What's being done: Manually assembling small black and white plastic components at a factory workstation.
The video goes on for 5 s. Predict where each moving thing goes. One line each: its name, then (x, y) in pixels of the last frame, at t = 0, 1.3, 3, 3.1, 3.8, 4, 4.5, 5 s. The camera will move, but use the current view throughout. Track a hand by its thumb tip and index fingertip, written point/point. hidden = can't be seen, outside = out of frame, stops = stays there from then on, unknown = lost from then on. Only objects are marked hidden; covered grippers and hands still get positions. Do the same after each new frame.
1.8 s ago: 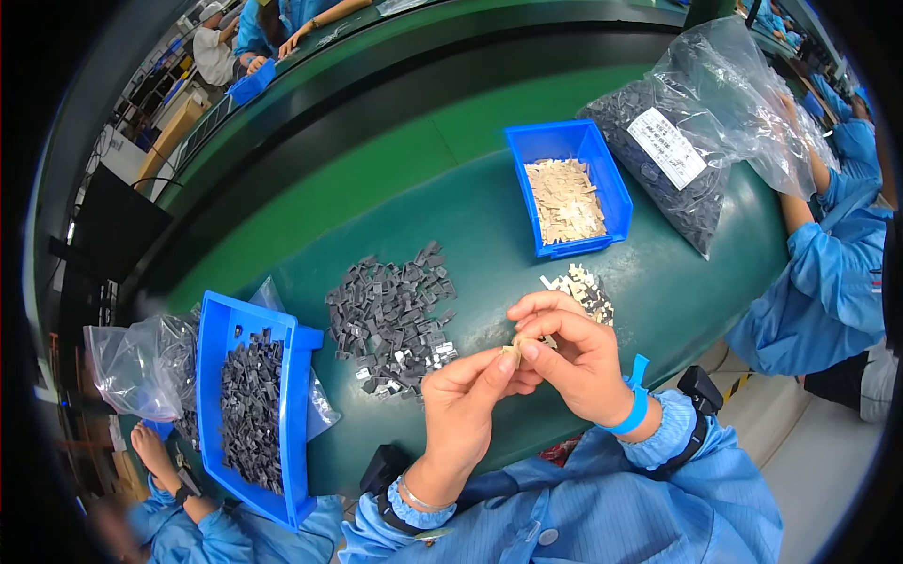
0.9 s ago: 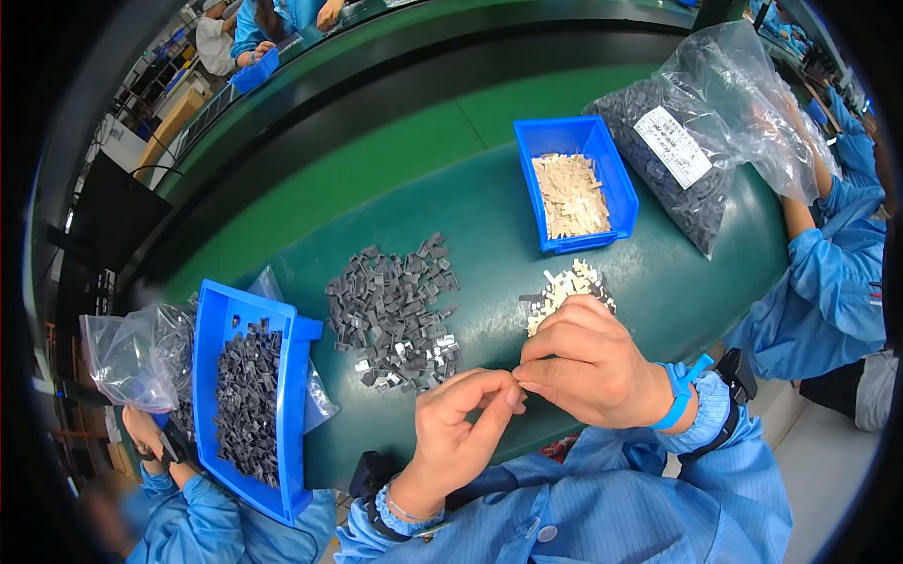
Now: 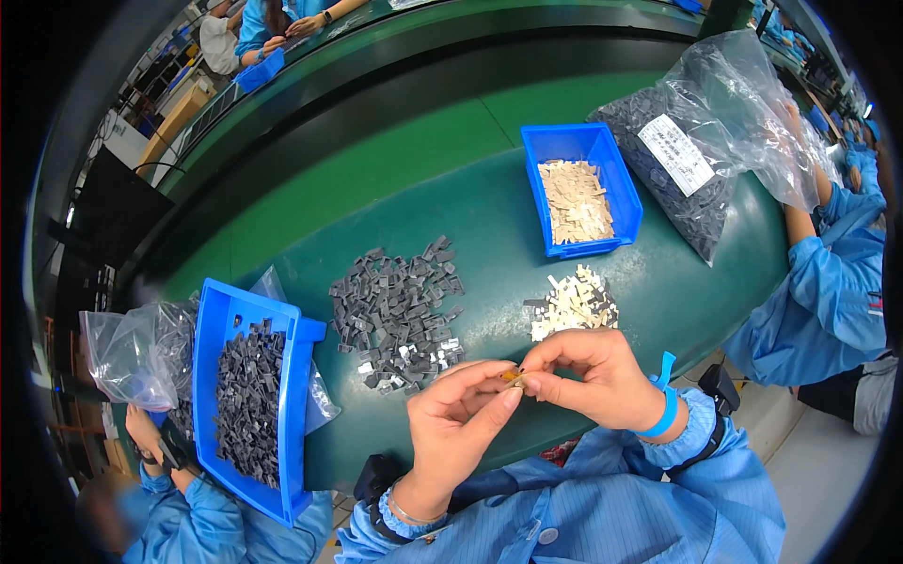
small black adhesive film piece with cream backing: (514, 378) (458, 374) hidden hidden (572, 444) (578, 453) (553, 455) (569, 326)
left hand: (508, 386)/(512, 372) (456, 390)/(449, 377) (443, 380)/(443, 377) (443, 382)/(444, 380) (557, 454)/(575, 461) (563, 473)/(583, 478) (539, 469)/(559, 470) (465, 355)/(454, 337)
right hand: (532, 379)/(524, 373) (620, 187)/(623, 189) (556, 315)/(561, 314) (542, 333)/(547, 330) (630, 412)/(620, 406) (624, 442)/(611, 431) (575, 456)/(576, 445) (580, 337)/(585, 331)

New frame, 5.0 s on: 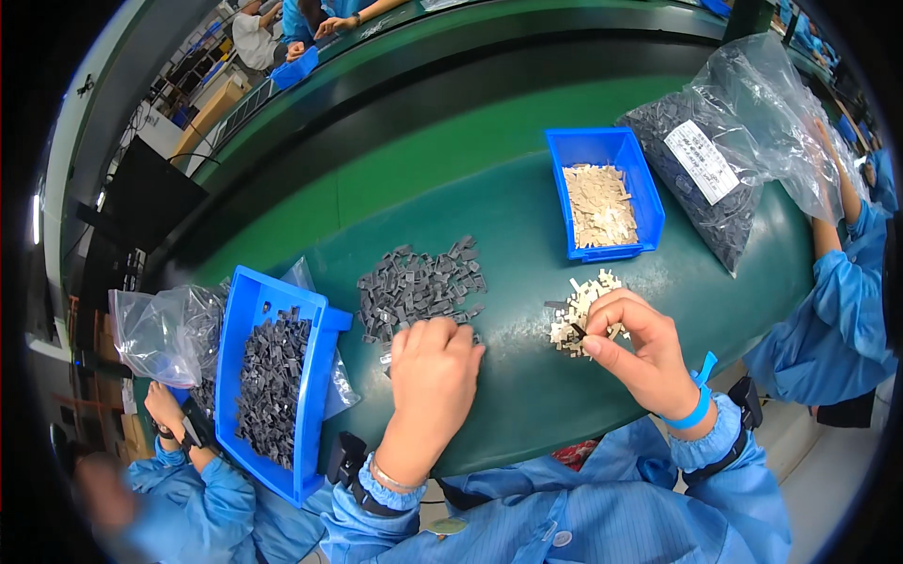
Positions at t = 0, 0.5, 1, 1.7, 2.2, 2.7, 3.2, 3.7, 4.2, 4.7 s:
small black adhesive film piece with cream backing: (578, 331) (568, 345) (529, 376) hidden hidden hidden (548, 379) (549, 376) (544, 380) hidden
left hand: (477, 353)/(468, 334) (468, 341)/(468, 333) (497, 390)/(517, 364) (479, 375)/(481, 339) (475, 374)/(496, 353) (507, 398)/(515, 369) (529, 411)/(532, 375) (537, 408)/(538, 376) stops
right hand: (589, 343)/(594, 337) (582, 351)/(588, 348) (525, 405)/(547, 363) (501, 412)/(497, 388) (519, 399)/(526, 361) (561, 388)/(563, 371) (563, 393)/(559, 387) (557, 392)/(563, 386) (547, 403)/(559, 391) (546, 396)/(563, 387)

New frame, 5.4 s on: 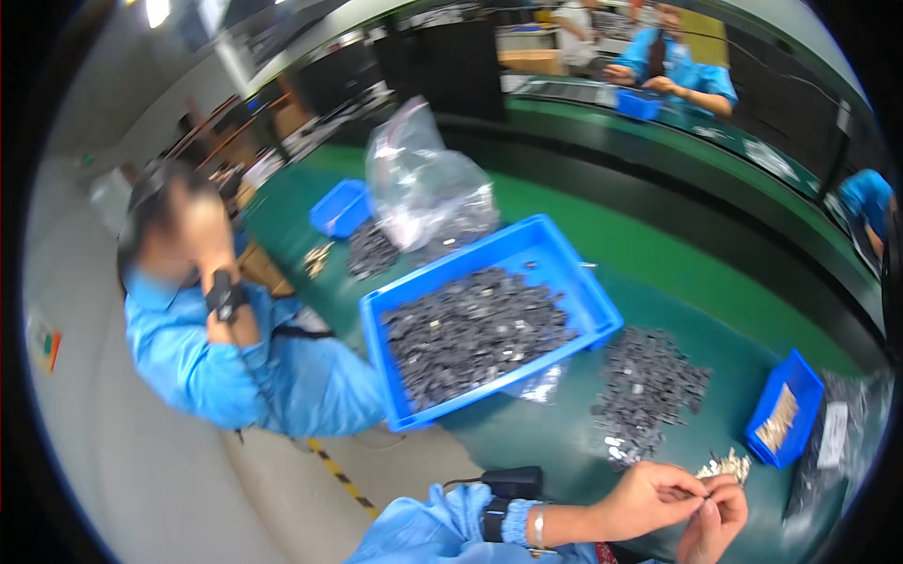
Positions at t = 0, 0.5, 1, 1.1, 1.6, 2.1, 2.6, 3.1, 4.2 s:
small dark grey plastic housing: (707, 498) (692, 483) (692, 486) (692, 490) (683, 488) (674, 485) (564, 387) hidden hidden
left hand: (696, 503)/(703, 496) (679, 488)/(693, 472) (684, 496)/(697, 480) (684, 499)/(697, 485) (651, 510)/(674, 488) (656, 484)/(676, 475) (559, 393)/(559, 370) (619, 433)/(643, 414) (688, 462)/(693, 471)
right hand: (707, 504)/(707, 502) (695, 489)/(706, 485) (701, 494)/(705, 480) (703, 498)/(705, 485) (662, 499)/(659, 497) (683, 489)/(678, 485) (710, 481)/(725, 476) (705, 453)/(711, 450) (699, 479)/(707, 466)

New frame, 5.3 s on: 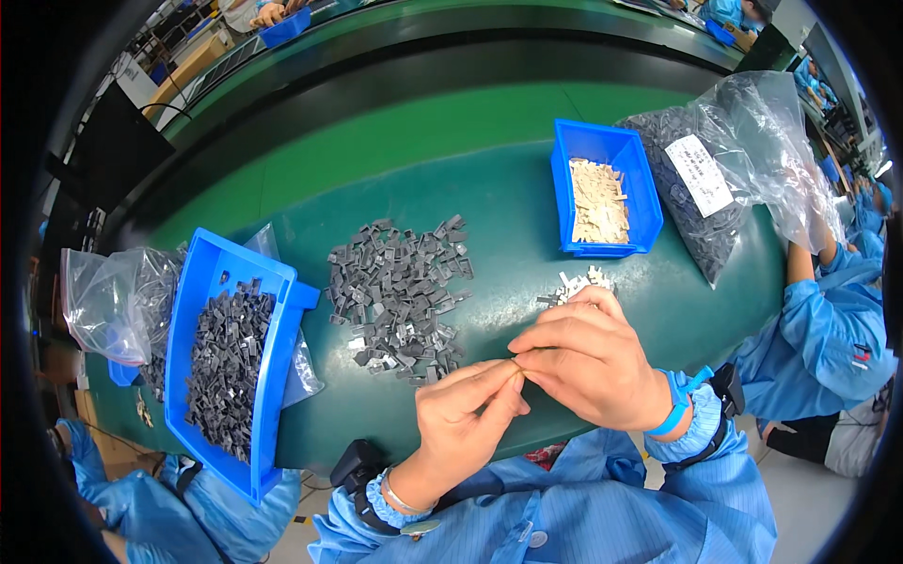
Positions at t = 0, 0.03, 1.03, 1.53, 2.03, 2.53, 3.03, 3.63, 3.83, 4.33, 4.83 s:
small black adhesive film piece with cream backing: (516, 364) (517, 364) (514, 359) (511, 375) (504, 378) (505, 376) (429, 375) (494, 400) (508, 408) (555, 297) (549, 304)
left hand: (517, 378)/(526, 366) (517, 378)/(526, 366) (510, 375)/(522, 367) (506, 383)/(511, 365) (499, 380)/(498, 359) (499, 383)/(505, 365) (424, 391)/(429, 372) (480, 422)/(494, 423) (494, 428)/(505, 428) (468, 317)/(463, 298) (465, 311)/(464, 305)
right hand: (537, 376)/(537, 363) (537, 377)/(537, 364) (553, 353)/(544, 345) (530, 376)/(522, 372) (519, 379)/(504, 372) (515, 377)/(504, 372) (640, 216)/(638, 213) (532, 391)/(528, 379) (524, 406)/(521, 395) (572, 301)/(575, 303) (564, 310)/(568, 309)

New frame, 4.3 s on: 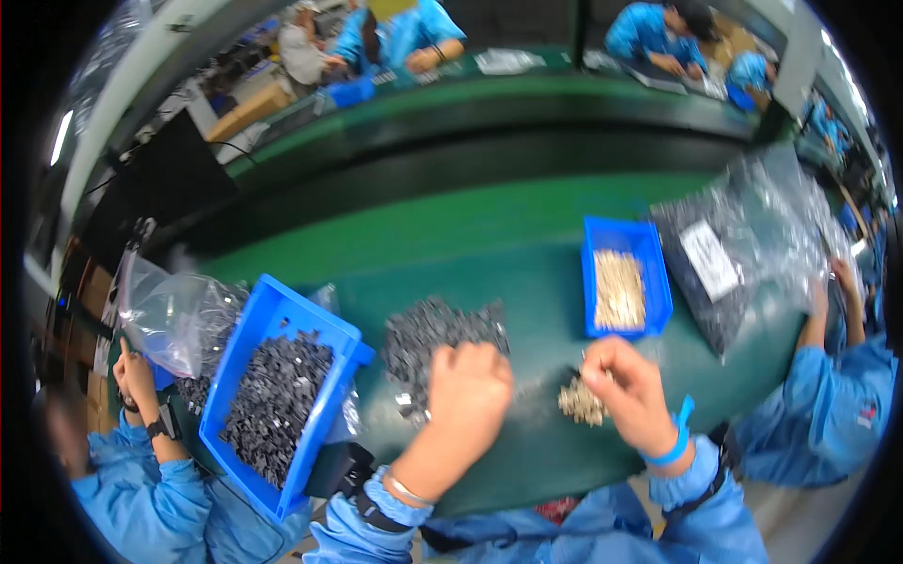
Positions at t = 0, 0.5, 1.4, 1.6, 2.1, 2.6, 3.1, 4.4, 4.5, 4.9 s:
small black adhesive film piece with cream backing: (576, 372) (571, 378) (543, 431) (549, 425) (533, 429) (531, 428) (531, 433) (533, 429) (534, 429) hidden
left hand: (502, 387)/(499, 370) (499, 381)/(499, 376) (524, 461)/(534, 422) (515, 458)/(518, 429) (522, 455)/(519, 427) (523, 458)/(520, 431) (522, 459)/(519, 434) (523, 461)/(523, 419) (523, 461)/(524, 420) (528, 463)/(531, 430)
right hand: (589, 376)/(592, 378) (582, 383)/(586, 383) (537, 466)/(552, 428) (539, 455)/(552, 426) (541, 440)/(544, 431) (539, 443)/(543, 433) (533, 445)/(542, 437) (552, 435)/(535, 405) (552, 435)/(534, 406) (530, 444)/(521, 425)

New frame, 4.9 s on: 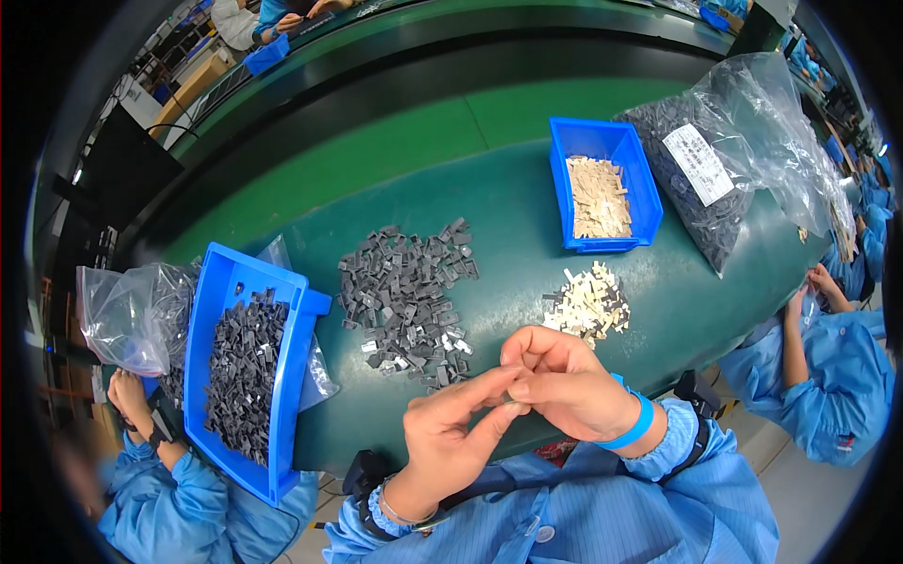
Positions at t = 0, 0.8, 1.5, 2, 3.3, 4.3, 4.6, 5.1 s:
small black adhesive film piece with cream backing: hidden hidden hidden (573, 277) hidden (536, 369) (536, 359) (536, 358)
left hand: (515, 406)/(514, 367) (495, 419)/(514, 395) (372, 363)/(351, 322) (538, 370)/(546, 344) (526, 377)/(530, 355) (528, 382)/(536, 375) (527, 371)/(543, 365) (529, 369)/(548, 365)
right hand: (514, 384)/(501, 361) (524, 415)/(519, 385) (585, 302)/(585, 287) (586, 291)/(581, 279) (541, 367)/(543, 358) (618, 232)/(620, 224) (639, 207)/(643, 202) (548, 368)/(544, 352)

